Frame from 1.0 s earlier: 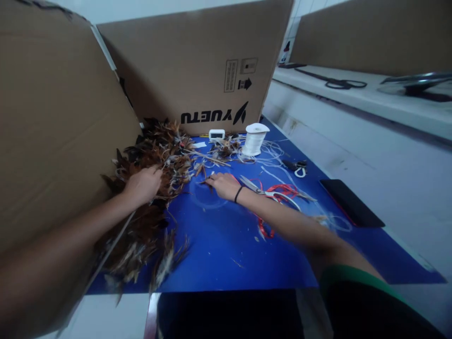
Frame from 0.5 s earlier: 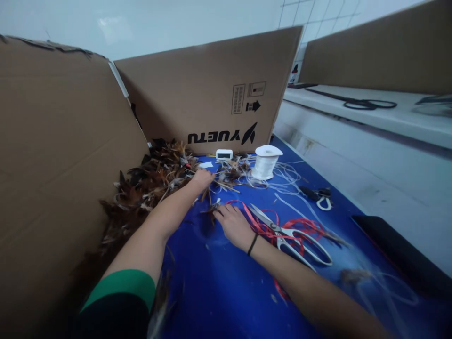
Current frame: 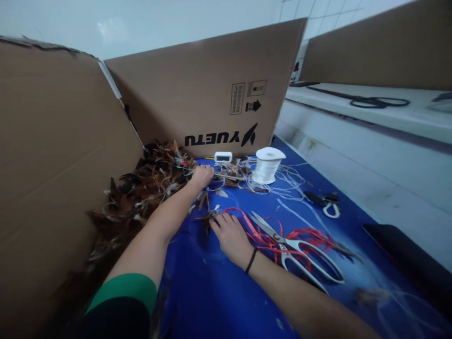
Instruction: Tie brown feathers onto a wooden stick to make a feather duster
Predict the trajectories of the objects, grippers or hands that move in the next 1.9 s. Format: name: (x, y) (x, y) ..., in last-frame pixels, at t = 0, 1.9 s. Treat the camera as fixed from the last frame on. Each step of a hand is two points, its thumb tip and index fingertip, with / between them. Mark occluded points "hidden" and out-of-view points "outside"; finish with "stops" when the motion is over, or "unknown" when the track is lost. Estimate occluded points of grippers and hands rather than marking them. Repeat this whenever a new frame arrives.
left hand: (210, 172)/(210, 173) (218, 184)/(227, 180)

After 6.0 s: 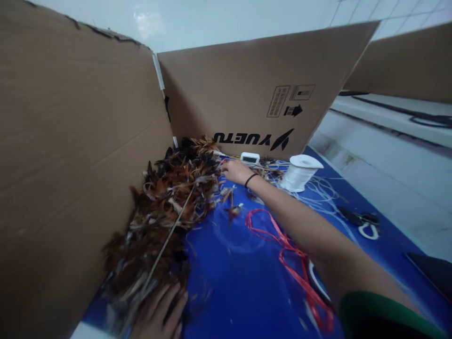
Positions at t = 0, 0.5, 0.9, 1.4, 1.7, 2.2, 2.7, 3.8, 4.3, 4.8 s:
small bunch of brown feathers: hidden hidden hidden hidden hidden (198, 249) (242, 231) (251, 247) (243, 231) (255, 228)
right hand: (226, 171)/(222, 172) (235, 308)/(224, 303) (219, 302)/(210, 294) (188, 264)/(186, 264) (231, 257)/(223, 258) (265, 254)/(257, 248) (282, 251)/(267, 244) (259, 257)/(248, 259) (252, 254)/(247, 246) (259, 253)/(253, 252)

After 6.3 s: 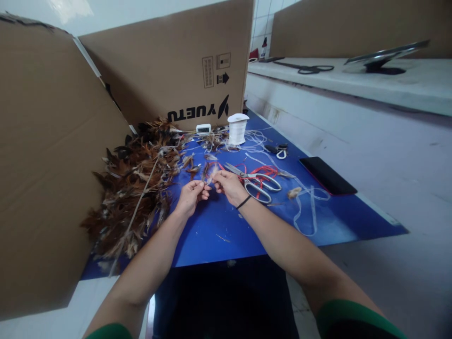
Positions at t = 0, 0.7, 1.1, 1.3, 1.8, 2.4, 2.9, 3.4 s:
small bunch of brown feathers: (210, 174) (213, 174) (212, 173) (215, 174) (214, 174) (213, 172) (211, 173) (181, 165)
left hand: (207, 183)/(206, 185) (207, 183)/(207, 182) (207, 185)/(208, 185) (210, 186)/(211, 183) (209, 185)/(209, 184) (208, 184)/(210, 189) (209, 187)/(208, 189) (186, 173)/(185, 176)

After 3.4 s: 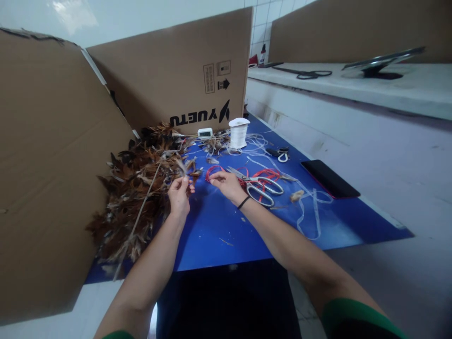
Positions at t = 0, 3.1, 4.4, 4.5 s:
small bunch of brown feathers: (184, 169) hidden (194, 172) (194, 172)
loose brown feather: hidden (201, 187) (212, 191) (217, 198)
right hand: (211, 180)/(209, 179) (203, 187)/(205, 187) (217, 188)/(217, 188) (214, 193)/(214, 193)

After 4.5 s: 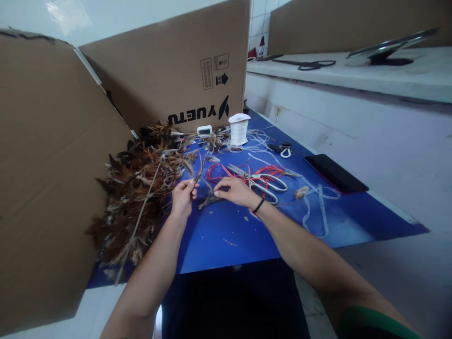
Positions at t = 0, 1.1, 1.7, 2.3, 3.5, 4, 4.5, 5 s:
small bunch of brown feathers: (194, 171) (207, 175) (211, 177) (212, 177) (201, 169) (208, 174) (210, 174) (212, 175)
left hand: (197, 180)/(195, 183) (209, 185)/(207, 187) (214, 190)/(214, 192) (213, 189)/(213, 192) (204, 183)/(204, 185) (208, 186)/(209, 188) (209, 187)/(211, 190) (211, 188)/(211, 192)
right hand: (216, 193)/(215, 192) (217, 180)/(216, 181) (215, 183)/(213, 184) (217, 185)/(215, 175) (226, 172)/(224, 173) (222, 179)/(218, 181) (221, 179)/(218, 182) (221, 180)/(217, 178)

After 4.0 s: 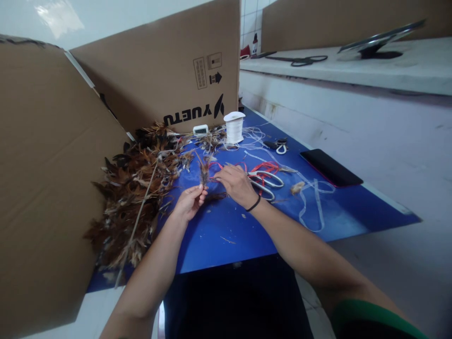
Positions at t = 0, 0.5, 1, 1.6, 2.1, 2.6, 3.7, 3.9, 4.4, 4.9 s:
small bunch of brown feathers: (204, 173) (206, 173) (208, 175) (211, 175) (213, 173) (212, 173) (187, 163) (185, 162) (193, 168) (204, 171)
loose brown feather: (216, 197) (216, 197) (216, 197) (216, 197) (216, 197) (216, 197) (216, 197) (205, 201) (209, 184) (212, 180)
left hand: (205, 185)/(206, 188) (206, 187)/(208, 189) (208, 188)/(208, 191) (207, 185)/(208, 189) (210, 186)/(211, 189) (208, 185)/(211, 190) (193, 178)/(193, 179) (189, 177)/(190, 178) (197, 181)/(198, 184) (203, 184)/(203, 188)
right hand: (218, 178)/(214, 180) (217, 178)/(214, 181) (217, 179)/(213, 177) (206, 186)/(208, 191) (207, 183)/(211, 189) (208, 184)/(211, 188) (212, 186)/(210, 185) (208, 200)/(204, 196) (215, 182)/(209, 182) (216, 182)/(211, 184)

